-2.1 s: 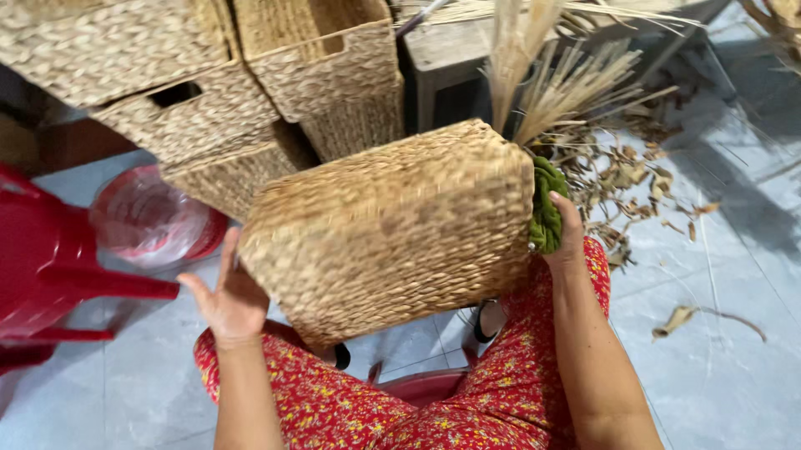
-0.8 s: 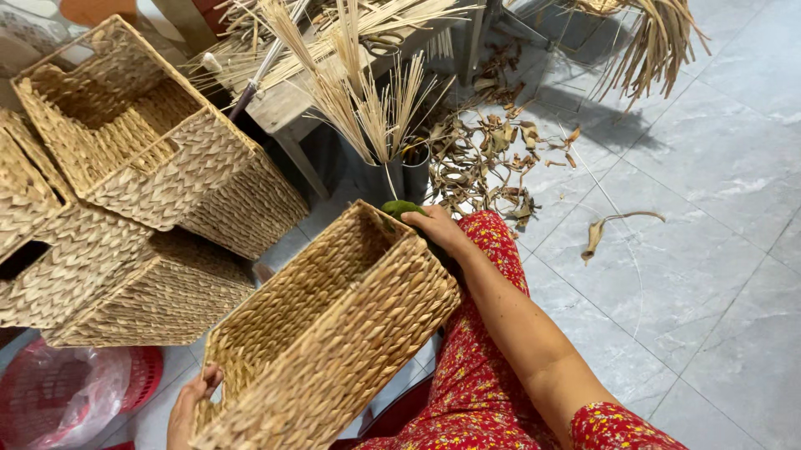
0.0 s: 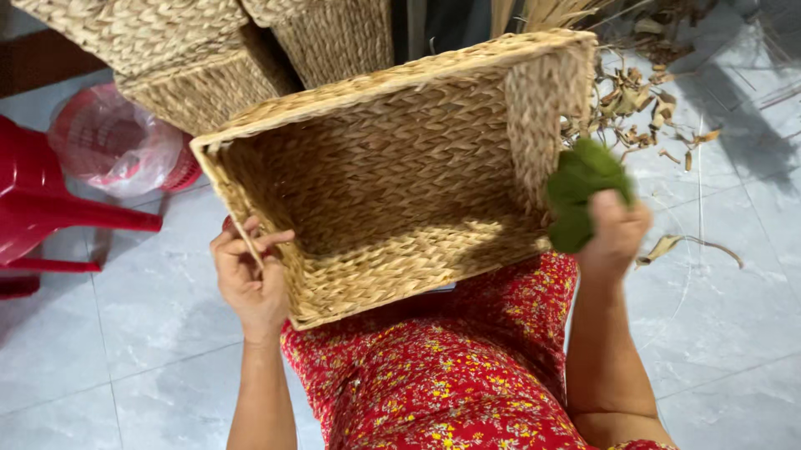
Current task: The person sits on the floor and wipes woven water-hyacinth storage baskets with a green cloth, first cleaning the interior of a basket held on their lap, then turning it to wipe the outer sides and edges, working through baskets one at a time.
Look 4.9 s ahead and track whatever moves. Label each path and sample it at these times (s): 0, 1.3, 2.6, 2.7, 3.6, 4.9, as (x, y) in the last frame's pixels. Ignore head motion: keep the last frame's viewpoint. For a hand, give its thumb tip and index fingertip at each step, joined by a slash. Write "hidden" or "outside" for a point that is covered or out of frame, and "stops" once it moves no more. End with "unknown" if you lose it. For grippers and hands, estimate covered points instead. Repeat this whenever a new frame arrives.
rectangular woven water-hyacinth basket: (394, 181) (406, 177) (414, 178) (418, 178) (401, 175) (443, 168)
green cloth: (583, 191) (334, 256) (426, 214) (466, 193) (425, 222) (434, 204)
left hand: (269, 258)/(259, 244) (280, 261)/(270, 250) (291, 251)/(282, 238) (294, 249)/(285, 237) (278, 252)/(273, 237) (303, 240)/(300, 227)
right hand: (595, 197)/(587, 167) (321, 296)/(338, 281) (455, 237)/(461, 220) (481, 222)/(487, 211) (463, 241)/(468, 228) (406, 241)/(423, 235)

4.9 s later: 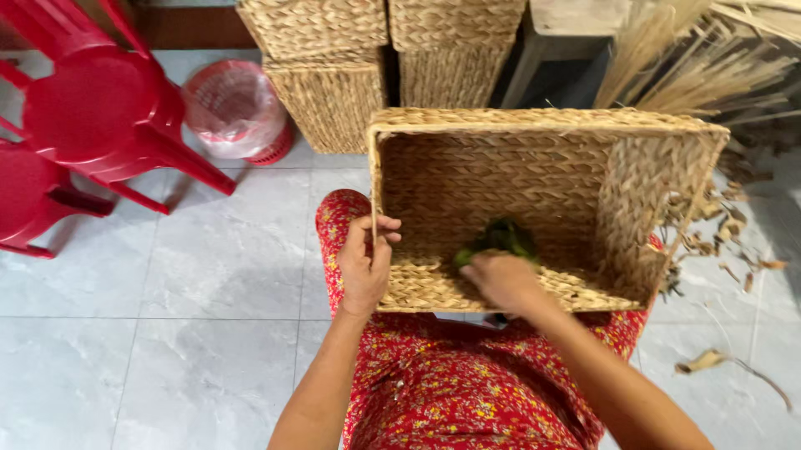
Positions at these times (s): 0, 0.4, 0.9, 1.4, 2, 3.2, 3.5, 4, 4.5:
rectangular woven water-hyacinth basket: (532, 210) (533, 210) (527, 210) (505, 214) (497, 212) (500, 207) (499, 207) (504, 210) (487, 207)
green cloth: (498, 244) (436, 255) (491, 248) (445, 257) (494, 234) (437, 169) (429, 168) (561, 158) (430, 175)
left hand: (382, 238)/(385, 224) (381, 239)/(383, 225) (380, 233)/(382, 218) (369, 240)/(371, 227) (366, 237)/(365, 221) (373, 236)/(372, 203) (370, 241)/(370, 208) (375, 240)/(379, 209) (364, 245)/(364, 211)
right hand: (463, 270)/(477, 270) (454, 282)/(458, 271) (495, 270)/(498, 262) (456, 279)/(456, 265) (447, 261)/(451, 249) (431, 187)/(436, 165) (423, 202)/(410, 177) (566, 176)/(573, 151) (414, 211)/(395, 187)

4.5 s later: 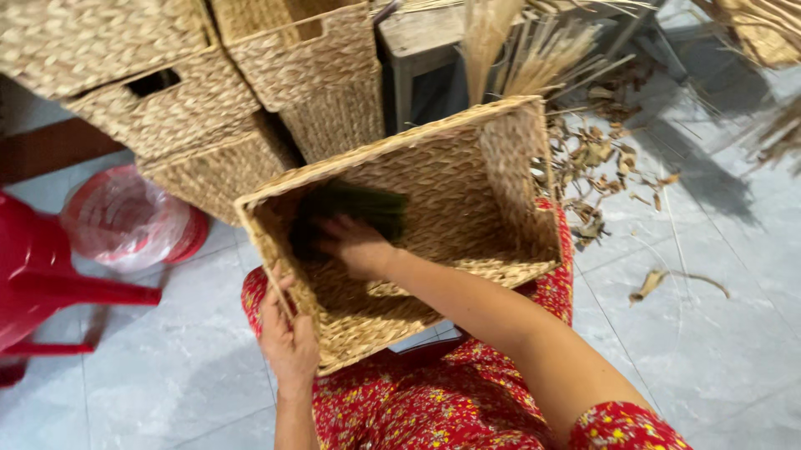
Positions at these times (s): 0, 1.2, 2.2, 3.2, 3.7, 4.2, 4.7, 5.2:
rectangular woven water-hyacinth basket: (407, 231) (392, 231) (391, 231) (418, 220) stops
green cloth: (348, 215) (346, 256) (349, 269) (355, 241) (422, 190) (396, 188) (410, 182) (427, 178)
left hand: (302, 312)/(289, 280) (295, 314)/(281, 279) (291, 308)/(277, 276) (309, 310)/(298, 273) stops
right hand: (346, 255)/(318, 239) (343, 298)/(320, 283) (338, 307)/(318, 298) (356, 279)/(329, 255) (449, 201)/(423, 182) (368, 224)/(353, 203) (426, 211)/(408, 183) (393, 222)/(387, 177)

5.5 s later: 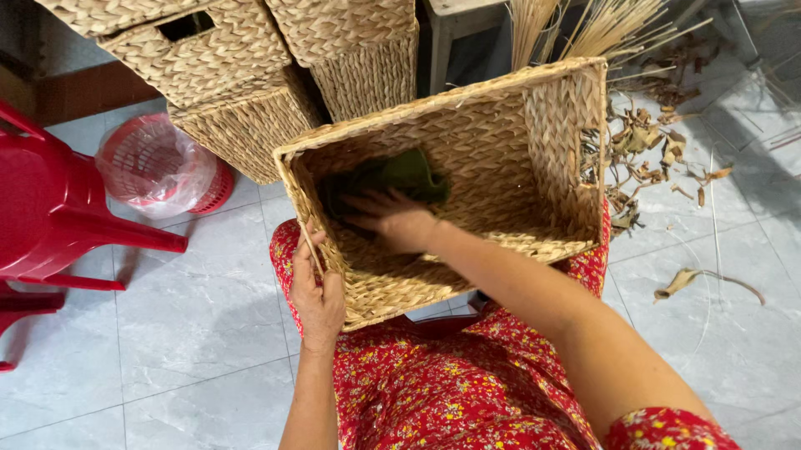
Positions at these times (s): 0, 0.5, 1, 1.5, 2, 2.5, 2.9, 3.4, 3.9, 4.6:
rectangular woven water-hyacinth basket: (447, 194) (449, 191) (436, 188) (446, 188) (354, 160) (392, 172) (394, 170) (435, 162) (453, 147) (420, 158)
green cloth: (386, 188) (499, 157) (442, 208) (456, 216) (487, 232) (434, 251) (436, 249) (448, 233) (424, 244) (416, 251)
left hand: (329, 270)/(321, 234) (333, 265)/(325, 231) (327, 263)/(317, 229) (331, 253)/(319, 219) (293, 191)/(337, 126) (338, 125)/(380, 59) (369, 279)/(277, 246) (374, 258)/(326, 215) (366, 262)/(323, 222) (363, 266)/(313, 234)
right hand: (380, 240)/(345, 222) (512, 181)/(496, 146) (423, 243)/(409, 210) (465, 227)/(459, 204) (507, 244)/(499, 208) (434, 286)/(438, 253) (432, 283)/(434, 252) (451, 246)/(454, 223) (386, 286)/(381, 255) (394, 289)/(395, 267)

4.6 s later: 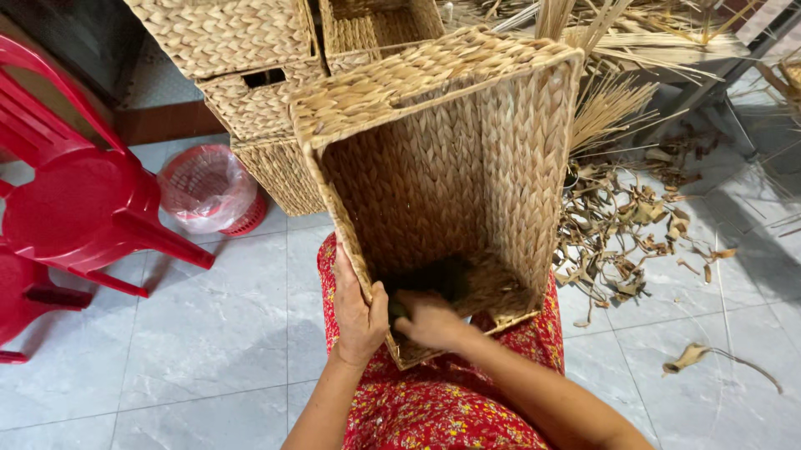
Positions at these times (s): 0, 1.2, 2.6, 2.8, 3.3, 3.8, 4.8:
rectangular woven water-hyacinth basket: (438, 194) (471, 182) (470, 181) (471, 188) (468, 185) (469, 188) (419, 196)
green cloth: (425, 285) (476, 268) (476, 262) (475, 266) (460, 274) (450, 278) (453, 278)
left hand: (377, 284)/(339, 247) (389, 277)/(356, 236) (402, 265)/(372, 221) (400, 273)/(371, 228) (393, 276)/(358, 231) (394, 272)/(362, 228) (382, 300)/(339, 267)
right hand: (401, 317)/(404, 299) (475, 279)/(483, 255) (470, 271)/(476, 238) (469, 281)/(476, 254) (459, 291)/(466, 259) (420, 315)/(414, 289) (449, 300)/(458, 271)

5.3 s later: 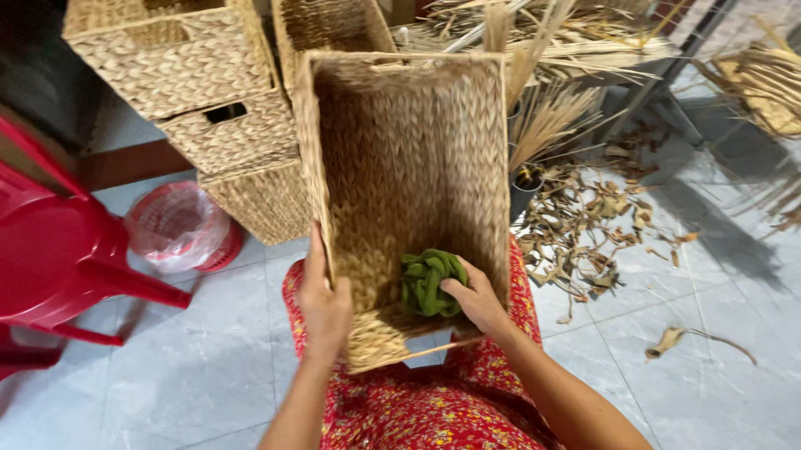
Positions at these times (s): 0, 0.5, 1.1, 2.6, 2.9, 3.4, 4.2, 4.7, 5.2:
rectangular woven water-hyacinth basket: (407, 206) (404, 244) (409, 268) (405, 263) (399, 262) (403, 263) (415, 261) stops
green cloth: (431, 283) (434, 289) (418, 306) (395, 300) (341, 303) (466, 279) (472, 279) (364, 306) (473, 292)
left hand: (336, 277)/(312, 222) (333, 228)/(376, 163) (372, 229)/(396, 197) (299, 271)/(278, 243) (294, 276)/(274, 248) (301, 275)/(282, 252) (307, 277)/(287, 252) stops
right hand: (444, 281)/(434, 259) (454, 288)/(445, 259) (419, 328)/(429, 305) (385, 316)/(401, 292) (342, 331)/(342, 297) (441, 296)/(456, 279) (471, 294)/(478, 283) (336, 340)/(341, 320) (483, 311)/(484, 285)

